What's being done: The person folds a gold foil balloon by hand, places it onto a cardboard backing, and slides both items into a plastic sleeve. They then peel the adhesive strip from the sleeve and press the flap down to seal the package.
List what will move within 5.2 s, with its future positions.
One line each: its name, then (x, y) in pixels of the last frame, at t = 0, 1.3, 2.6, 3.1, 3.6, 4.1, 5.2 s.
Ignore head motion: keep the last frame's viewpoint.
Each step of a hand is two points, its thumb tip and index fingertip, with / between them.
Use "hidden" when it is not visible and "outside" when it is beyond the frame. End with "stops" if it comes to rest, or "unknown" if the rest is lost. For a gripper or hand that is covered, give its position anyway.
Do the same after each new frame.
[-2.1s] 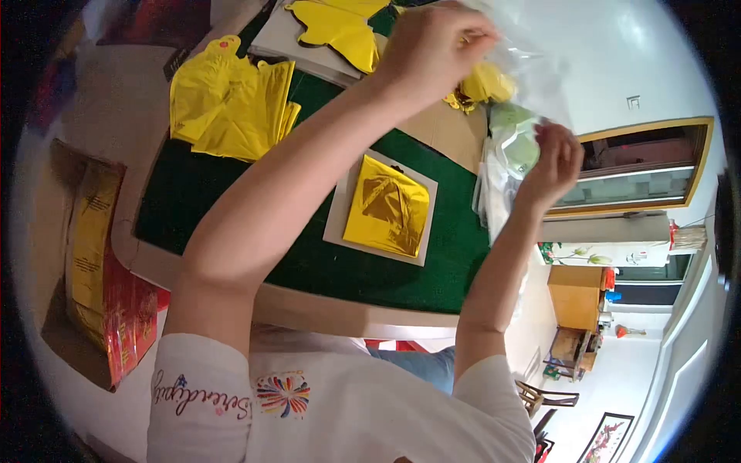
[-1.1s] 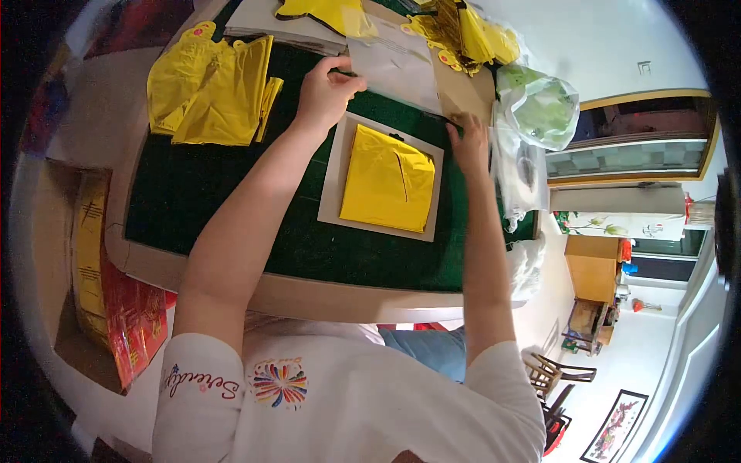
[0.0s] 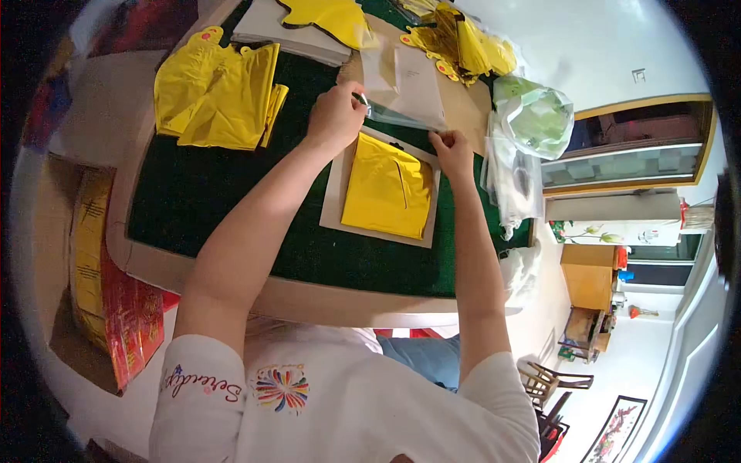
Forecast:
clear plastic sleeve: (403, 88) (401, 122) (395, 121) (392, 116) (387, 115) stops
folded gold foil balloon: (388, 188) (388, 188) (388, 188) (388, 188) (388, 188) (388, 188) (390, 207)
cardboard backing card: (381, 185) (381, 185) (394, 204) (392, 201) (391, 200) (386, 196) (380, 201)
left hand: (361, 107)/(360, 93) (352, 130)/(364, 125) (373, 146)/(376, 141) (376, 145)/(378, 142) (374, 148)/(377, 144) (376, 145)/(377, 141) (388, 148)/(389, 147)
right hand: (432, 134)/(439, 138) (448, 182)/(452, 181) (445, 194)/(448, 194) (443, 189)/(447, 185) (442, 183)/(445, 183) (437, 183)/(439, 166) (426, 255)/(437, 222)

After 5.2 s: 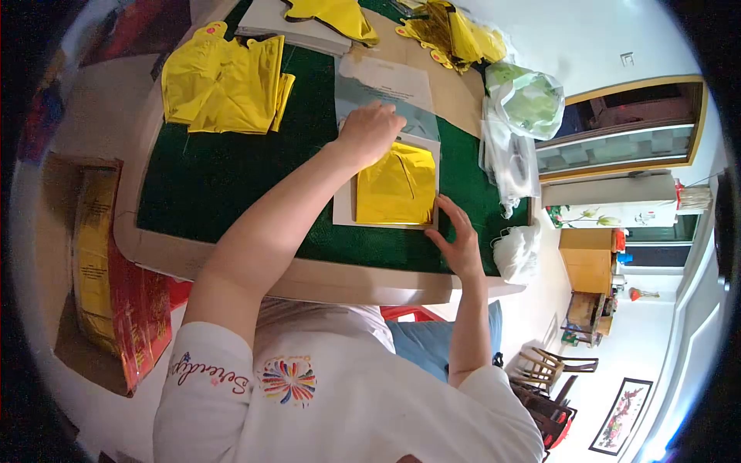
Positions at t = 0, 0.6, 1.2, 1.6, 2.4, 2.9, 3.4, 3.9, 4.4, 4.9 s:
clear plastic sleeve: (387, 97) (395, 107) (390, 117) (396, 116) (407, 143) stops
folded gold foil balloon: (396, 185) (398, 180) (391, 179) (391, 179) (396, 217) (389, 220) (390, 215) stops
cardboard backing card: (387, 179) (388, 174) (385, 174) (385, 174) (392, 214) (392, 213) (398, 216) stops
left hand: (391, 131)/(391, 130) (394, 131)/(390, 130) (324, 113)/(319, 113) (337, 111)/(335, 112) (348, 153)/(345, 162) (355, 172)/(361, 161) (358, 168)/(358, 164) (357, 165)/(362, 158) (343, 201)/(349, 189) (340, 200)/(350, 189)
right hand: (431, 232)/(440, 200) (433, 222)/(441, 196) (453, 144)/(453, 136) (439, 143)/(437, 147) (449, 181)/(448, 181) (420, 218)/(421, 194) unknown

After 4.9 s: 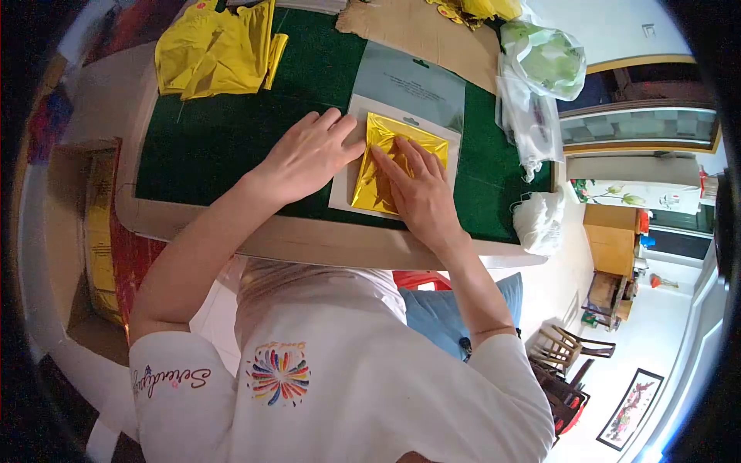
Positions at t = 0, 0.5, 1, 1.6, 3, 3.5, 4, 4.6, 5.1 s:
clear plastic sleeve: (410, 95) (410, 95) (410, 95) (410, 95) (408, 100) (408, 101) (404, 117) (402, 154) (394, 142)
left hand: (339, 153)/(351, 142) (356, 158)/(366, 140) (365, 168)/(369, 141) (365, 167)/(370, 144) (340, 164)/(349, 133) (343, 140)/(344, 107) (341, 164)/(336, 135) (339, 210)/(330, 166) (354, 209)/(358, 158)
right hand: (393, 179)/(378, 150) (391, 182)/(377, 150) (399, 160)/(393, 134) (465, 147)/(464, 129) (451, 167)/(452, 160) (452, 165)/(453, 160) (451, 180)/(452, 174) (447, 216)/(447, 208) (438, 213)/(446, 188)

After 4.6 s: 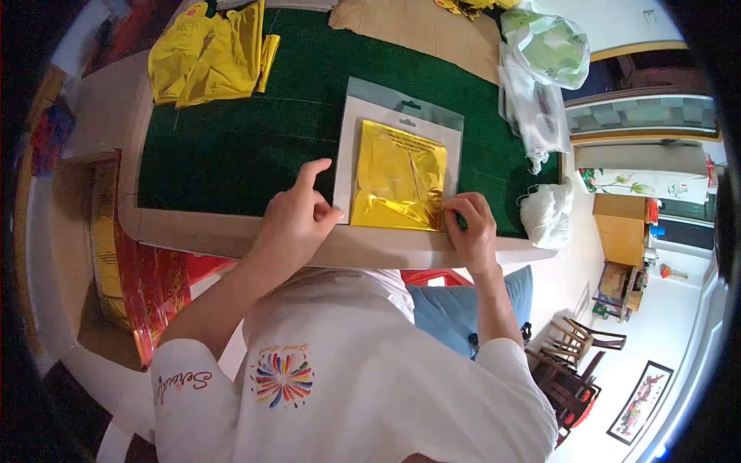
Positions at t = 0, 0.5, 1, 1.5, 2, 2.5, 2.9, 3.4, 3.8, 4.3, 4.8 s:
clear plastic sleeve: (399, 150) (391, 138) (391, 136) (396, 136) (390, 142) (388, 143) (384, 137) (385, 128) stops
folded gold foil balloon: (399, 176) (392, 157) (392, 147) (398, 146) (398, 146) (393, 143) (391, 133) (393, 126) stops
cardboard backing card: (396, 167) (388, 146) (390, 140) (395, 140) (390, 141) (387, 138) (384, 131) (384, 125) stops
left hand: (338, 211)/(327, 166) (353, 208)/(354, 158) (336, 199)/(337, 154) (345, 191)/(332, 136) (340, 195)/(324, 147) (341, 196)/(318, 141) (341, 189)/(311, 132) (385, 178)/(387, 171) (381, 170)/(385, 163) (380, 171)/(384, 162) (430, 187)/(438, 178)
right hand: (450, 212)/(450, 204) (440, 209)/(448, 184) (442, 207)/(452, 181) (455, 192)/(472, 162) (454, 195)/(456, 176) (444, 199)/(444, 196) (445, 191)/(443, 199) (461, 191)/(467, 186) (402, 220)/(392, 195) unknown

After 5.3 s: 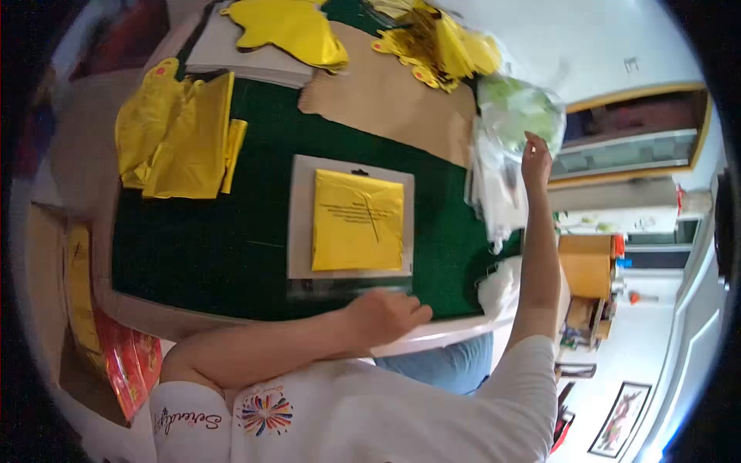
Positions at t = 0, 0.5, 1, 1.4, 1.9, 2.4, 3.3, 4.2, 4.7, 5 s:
folded gold foil balloon: (359, 221) (359, 221) (359, 221) (356, 208) (363, 205) (363, 206) (360, 217) (356, 216) stops
thin clear straw: hidden (505, 121) (452, 221) (414, 298) (398, 299) (399, 285) hidden hidden hidden hidden
left hand: (411, 322)/(411, 318) (410, 325)/(410, 319) (408, 324)/(406, 317) (394, 261)/(395, 257) (389, 269)/(391, 264) (387, 270)/(390, 264) (376, 333)/(378, 312) (376, 338)/(380, 314) (388, 310)/(397, 297) (415, 293)/(419, 285)
right hand: (530, 142)/(527, 132) (501, 121)/(506, 120) (454, 233)/(455, 228) (400, 320)/(413, 294) (390, 322)/(399, 297) (390, 310)/(400, 290) (440, 292)/(439, 293) (438, 276)/(436, 272) (413, 274)/(411, 275) (419, 275)/(416, 273)

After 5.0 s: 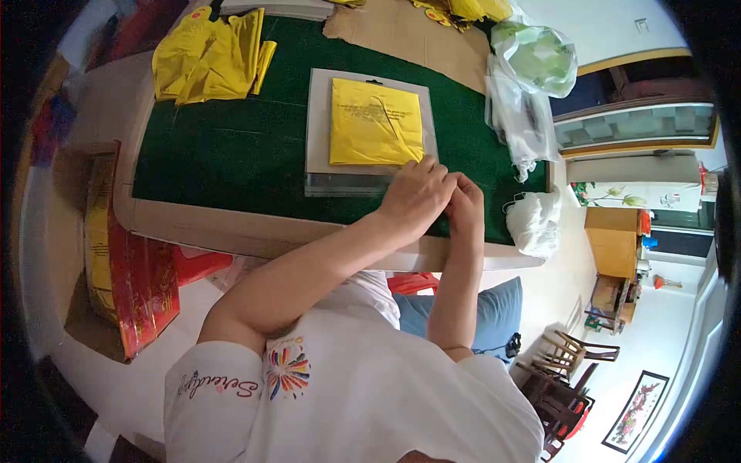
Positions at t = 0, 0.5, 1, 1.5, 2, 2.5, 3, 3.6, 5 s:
clear plastic sleeve: (369, 131) (370, 130) (374, 130) (385, 124) stops
folded gold foil balloon: (376, 123) (376, 122) (379, 123) (392, 118) stops
cardboard backing card: (369, 123) (370, 122) (373, 122) (384, 115) stops
left hand: (440, 193)/(443, 184) (437, 186)/(439, 178) (435, 190)/(443, 181) (90, 69)/(99, 45) (118, 73)/(114, 67) (108, 45)/(103, 37) (122, 49)/(120, 40) (124, 30)/(123, 20) (269, 18)/(269, 25)

